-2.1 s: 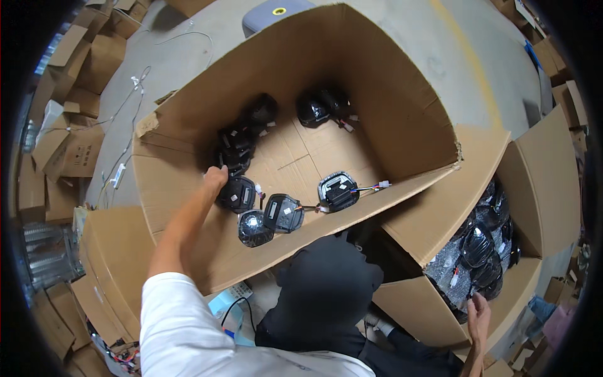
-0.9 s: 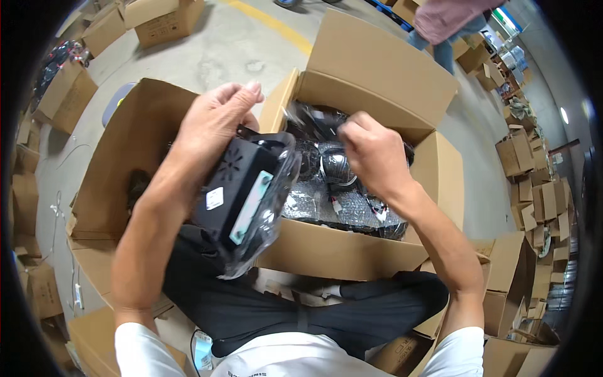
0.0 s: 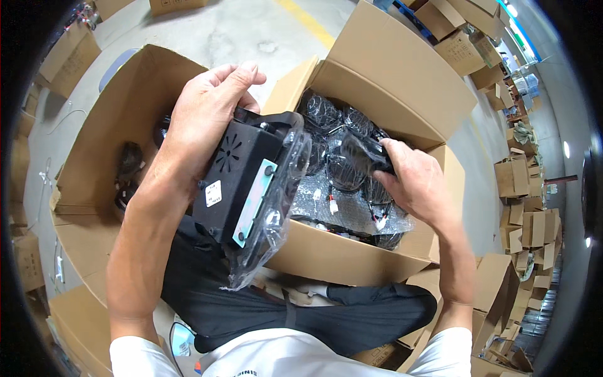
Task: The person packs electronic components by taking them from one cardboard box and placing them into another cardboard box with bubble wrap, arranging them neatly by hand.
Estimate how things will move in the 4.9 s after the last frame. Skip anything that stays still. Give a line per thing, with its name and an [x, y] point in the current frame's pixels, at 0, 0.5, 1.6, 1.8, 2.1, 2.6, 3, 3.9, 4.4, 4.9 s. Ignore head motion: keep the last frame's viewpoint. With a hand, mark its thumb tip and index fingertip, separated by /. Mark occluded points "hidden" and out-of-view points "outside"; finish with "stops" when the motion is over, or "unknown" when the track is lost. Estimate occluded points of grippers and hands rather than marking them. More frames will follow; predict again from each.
black plastic-wrapped component: [367, 154] [386, 184] stops
black plastic-wrapped component: [250, 188] [255, 175] [361, 210] [338, 206] [360, 210] [354, 214] [345, 210] [349, 209] stops
black plastic-wrapped component: [180, 227] [180, 227] [180, 227] [180, 227] [180, 227] [185, 219] [164, 203] [397, 120] [374, 224] [371, 221]
black plastic-wrapped component: [167, 251] [167, 251] [167, 251] [167, 251] [167, 251] [173, 251] [182, 253] [355, 259] [384, 199] [379, 200]
left hand: [258, 60]/[263, 80] [254, 53]/[261, 71] [310, 59]/[312, 69] [205, 27]/[222, 33] [135, 163]/[136, 170] [175, 234]/[170, 234] [150, 215]/[146, 219] [338, 111]/[309, 131] [377, 117]/[350, 129] [369, 116]/[347, 128]
right hand: [381, 178]/[384, 152] [322, 177]/[318, 173] [371, 204]/[375, 203] [354, 201]/[357, 210] [365, 205]/[372, 210] [366, 219]/[372, 212] [365, 216]/[371, 209] [368, 167]/[390, 134] [391, 224]/[383, 218] [379, 228]/[379, 236]

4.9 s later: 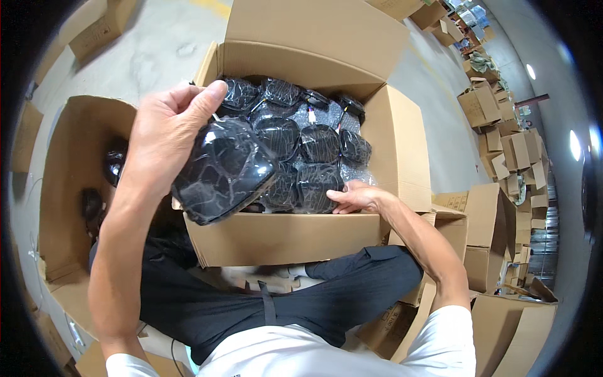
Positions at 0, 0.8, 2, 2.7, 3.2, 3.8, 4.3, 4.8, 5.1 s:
black plastic-wrapped component: [224, 172] [349, 155] [359, 190] stops
narrow bubble wrap strip: hidden hidden hidden [404, 236] [430, 229] [473, 215] [395, 239] [283, 339] [316, 238]
left hand: [222, 84]/[219, 106] [315, 175]/[313, 182] [308, 195]/[300, 186] [308, 234]/[298, 215] [322, 235]/[309, 217] [326, 233]/[312, 212] [390, 227]/[386, 215] [281, 314]/[266, 282] [234, 206]/[219, 169]
right hand: [328, 193]/[333, 200] [369, 128]/[355, 128] [309, 192]/[310, 165] [401, 232]/[400, 237] [403, 234]/[400, 240] [488, 217]/[485, 217] [382, 273]/[375, 261] [354, 279]/[351, 261] [410, 190]/[412, 193]

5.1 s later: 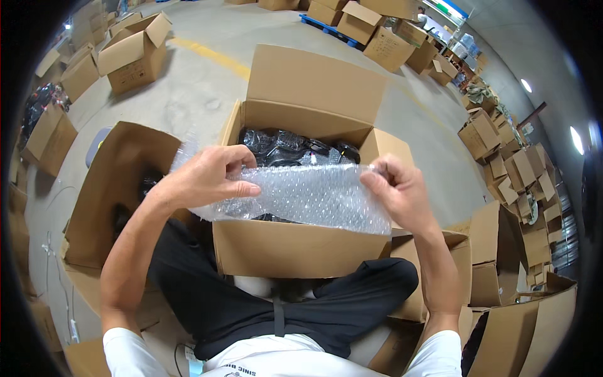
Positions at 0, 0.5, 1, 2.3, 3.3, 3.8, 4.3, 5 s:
narrow bubble wrap strip: [297, 195] [333, 196] [344, 191] [310, 155] [320, 153] stops
large bubble wrap sheet: hidden hidden hidden hidden [399, 275] [435, 257] [462, 207] [268, 196]
left hand: [253, 194]/[246, 172] [316, 196]/[321, 160] [290, 187]/[279, 176] [259, 163]/[266, 162] [305, 251]/[308, 234] [319, 247]/[314, 233] [417, 222]/[419, 194] [166, 130]/[178, 130]
right hand: [366, 177]/[372, 183] [386, 180]/[385, 170] [401, 197]/[405, 196] [357, 177]/[355, 176] [389, 286]/[392, 289] [447, 257]/[445, 263] [446, 223]/[447, 225] [334, 196]/[331, 193]

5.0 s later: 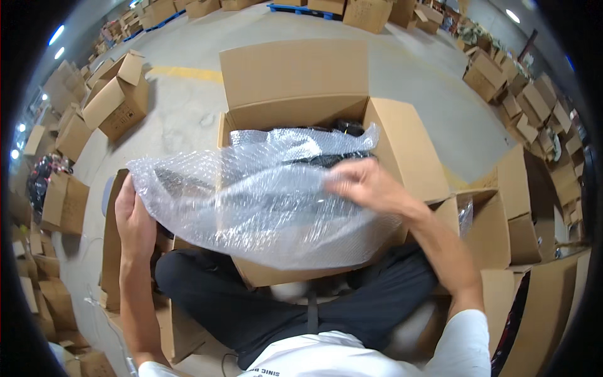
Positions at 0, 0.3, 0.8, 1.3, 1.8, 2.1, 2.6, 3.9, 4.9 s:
black plastic-wrapped component: hidden hidden hidden hidden [147, 281] [147, 281] [174, 284] [254, 151] [247, 146]
black plastic-wrapped component: hidden hidden hidden [169, 231] [169, 231] [169, 231] [169, 231] [169, 231] [175, 187]
large bubble wrap sheet: [264, 207] [275, 192] [296, 188] [295, 168] [295, 165] [297, 184] stops
left hand: [141, 184]/[152, 179] [167, 216]/[141, 178] [248, 158]/[246, 129] [276, 227]/[278, 204] [242, 193]/[238, 179] [159, 246]/[157, 249] [169, 289]/[170, 292] [160, 243]/[165, 245] [134, 205]/[125, 186]
right hand: [328, 191]/[326, 187] [318, 186]/[295, 176] [360, 137]/[354, 136] [328, 135]/[324, 117] [339, 214]/[334, 188] [317, 243]/[325, 220] [319, 245]/[330, 225] [262, 141]/[268, 148] [164, 173]/[175, 166]

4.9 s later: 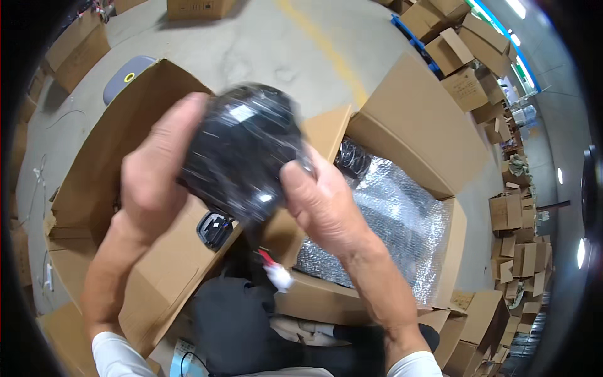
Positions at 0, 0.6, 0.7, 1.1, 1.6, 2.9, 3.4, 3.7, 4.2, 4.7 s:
black plastic-wrapped component: [245, 151] [382, 174] [387, 176] stops
black plastic-wrapped component: hidden [172, 153] [180, 148] [194, 102] [429, 206] [416, 201] stops
black plastic-wrapped component: [215, 229] [215, 229] [215, 229] [215, 229] [215, 229] [323, 253] [319, 250] [319, 250] [319, 250] [315, 246]
black plastic-wrapped component: [124, 183] [124, 183] [124, 183] [124, 183] [124, 183] [124, 183] [155, 206] [167, 163] [432, 250] [400, 280]
left hand: [165, 144]/[172, 102] [171, 154]/[170, 162] [173, 153]/[172, 157] [172, 139]/[170, 129] [189, 184]/[179, 175] [106, 160]/[102, 163] [158, 203]/[153, 200] [117, 152]/[162, 143] [358, 249]/[342, 228] [345, 244]/[340, 215]
right hand: [298, 163]/[288, 137] [397, 184]/[387, 189] [399, 188]/[390, 196] [375, 207]/[384, 178] [432, 213]/[428, 212] [326, 258]/[318, 221] [330, 250]/[338, 216] [393, 256]/[416, 189] [446, 261]/[442, 241] [396, 273]/[404, 251]

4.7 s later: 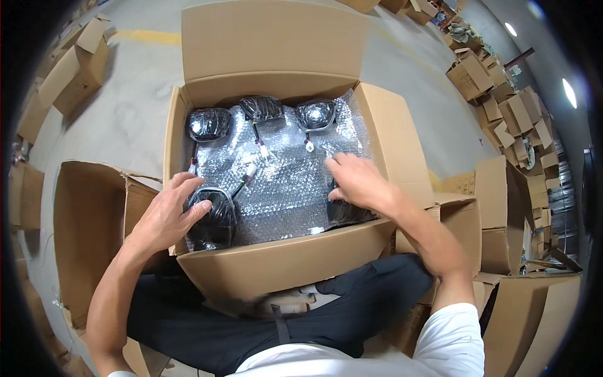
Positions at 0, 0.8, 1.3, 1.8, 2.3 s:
cardboard box with wide flaps: [276, 170] [272, 158] [282, 159] [280, 166] [283, 175]
left hand: [205, 204]/[197, 181] [166, 217]/[164, 208] [143, 227]/[159, 221] [236, 270]/[224, 219] [182, 261]/[201, 240]
right hand: [334, 198]/[330, 170] [411, 166]/[421, 168] [442, 155]/[437, 151] [345, 226]/[346, 182] [385, 226]/[382, 207]

